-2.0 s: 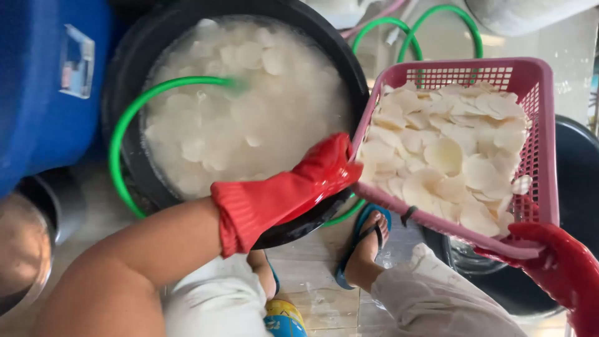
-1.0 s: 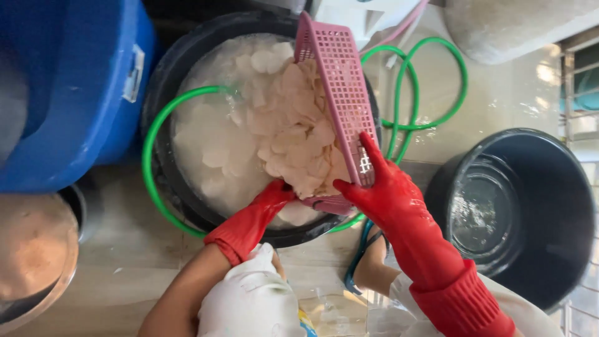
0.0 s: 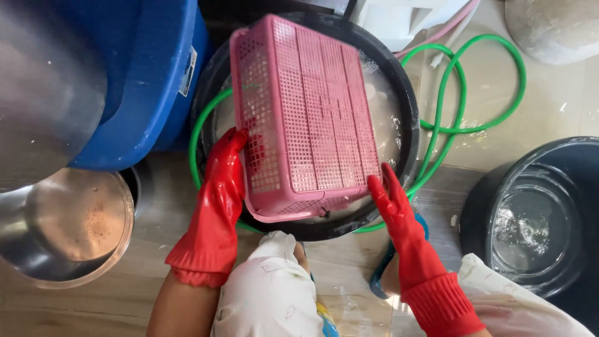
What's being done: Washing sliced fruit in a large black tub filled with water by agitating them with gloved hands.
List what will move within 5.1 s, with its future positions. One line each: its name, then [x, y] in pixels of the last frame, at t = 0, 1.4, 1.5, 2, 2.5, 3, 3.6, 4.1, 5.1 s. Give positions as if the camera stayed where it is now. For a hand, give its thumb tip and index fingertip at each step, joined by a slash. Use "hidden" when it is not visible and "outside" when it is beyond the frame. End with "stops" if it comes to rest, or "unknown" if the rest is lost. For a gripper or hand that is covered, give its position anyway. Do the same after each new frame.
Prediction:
pink plastic mesh basket: [305, 117] [336, 127] [333, 126] [344, 98] [350, 94] [490, 90] [456, 86] [456, 96] [456, 96]
pile of white fruit slices: [273, 111] [273, 111] [273, 111] [273, 111] [273, 111] [273, 111] [297, 116] [314, 130] [311, 121]
left hand: [255, 122]/[256, 120] [316, 181]/[302, 179] [304, 183]/[302, 177] [308, 176]/[328, 166] [354, 145]/[353, 133] [441, 161]/[456, 128] [331, 165]/[335, 147] [291, 147]/[283, 144] [312, 144]/[316, 130]
right hand: [372, 182]/[385, 164] [407, 181]/[409, 176] [403, 176]/[405, 168] [428, 176]/[418, 166] [369, 202]/[417, 147] [459, 176]/[492, 166] [456, 152]/[489, 142] [474, 155]/[503, 164] [388, 153]/[405, 129]

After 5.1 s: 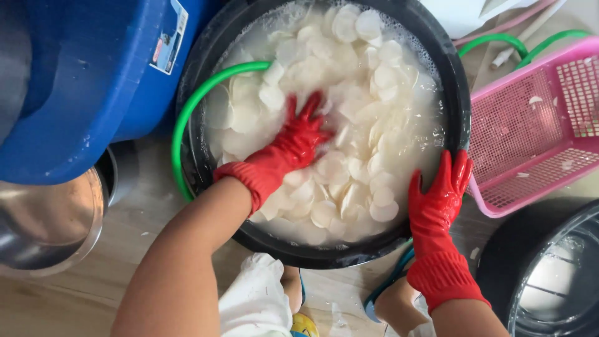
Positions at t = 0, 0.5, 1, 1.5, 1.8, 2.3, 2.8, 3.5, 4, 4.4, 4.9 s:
left hand: [324, 152]/[332, 135] [319, 134]/[314, 123] [377, 111]/[390, 91] [330, 148]/[329, 132] [336, 154]/[334, 142] [356, 155]/[376, 144] [289, 136]/[309, 131] [296, 119]/[288, 95] [303, 150]/[297, 133] [309, 160]/[311, 148] [291, 135]/[288, 106]

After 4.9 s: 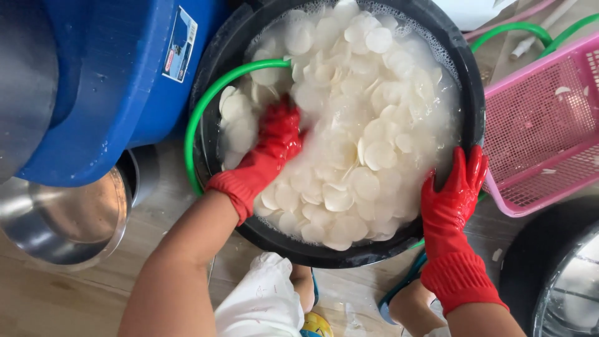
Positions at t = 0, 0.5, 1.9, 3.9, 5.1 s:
left hand: [301, 136]/[297, 108] [292, 94]/[297, 102] [375, 37]/[369, 12] [340, 160]/[355, 150] [344, 143]/[344, 135]

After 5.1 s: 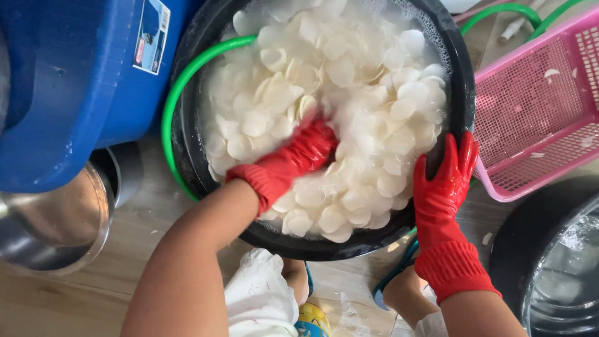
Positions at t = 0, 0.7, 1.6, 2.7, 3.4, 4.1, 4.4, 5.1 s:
left hand: [334, 134]/[334, 125] [348, 202]/[353, 171] [348, 105]/[336, 104] [386, 143]/[376, 127] [360, 121]/[346, 106] [325, 129]/[323, 114] [328, 134]/[323, 126] [312, 129]/[317, 115]

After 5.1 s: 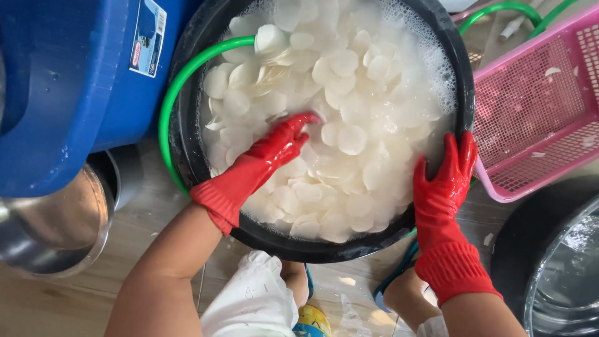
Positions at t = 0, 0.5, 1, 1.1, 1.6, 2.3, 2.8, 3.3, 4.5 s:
left hand: [312, 128]/[317, 115] [400, 58]/[389, 24] [331, 134]/[338, 121] [320, 145]/[325, 132] [299, 135]/[304, 115] [292, 111]/[303, 88] [313, 110]/[299, 108] [316, 129]/[313, 113] [317, 158]/[314, 144]

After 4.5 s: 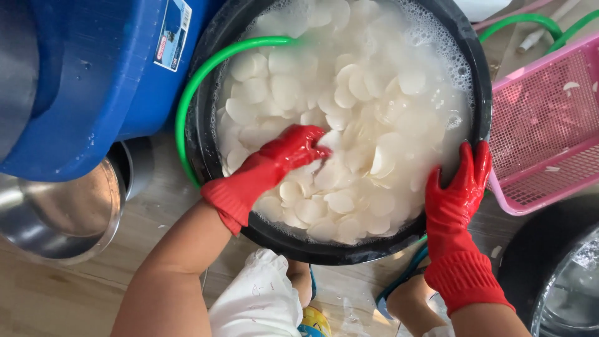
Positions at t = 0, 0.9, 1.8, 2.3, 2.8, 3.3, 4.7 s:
left hand: [329, 159]/[326, 145] [318, 97]/[327, 89] [325, 123]/[321, 116] [315, 120]/[314, 119] [335, 106]/[330, 101] [376, 117]/[366, 107] [385, 165]/[389, 139]

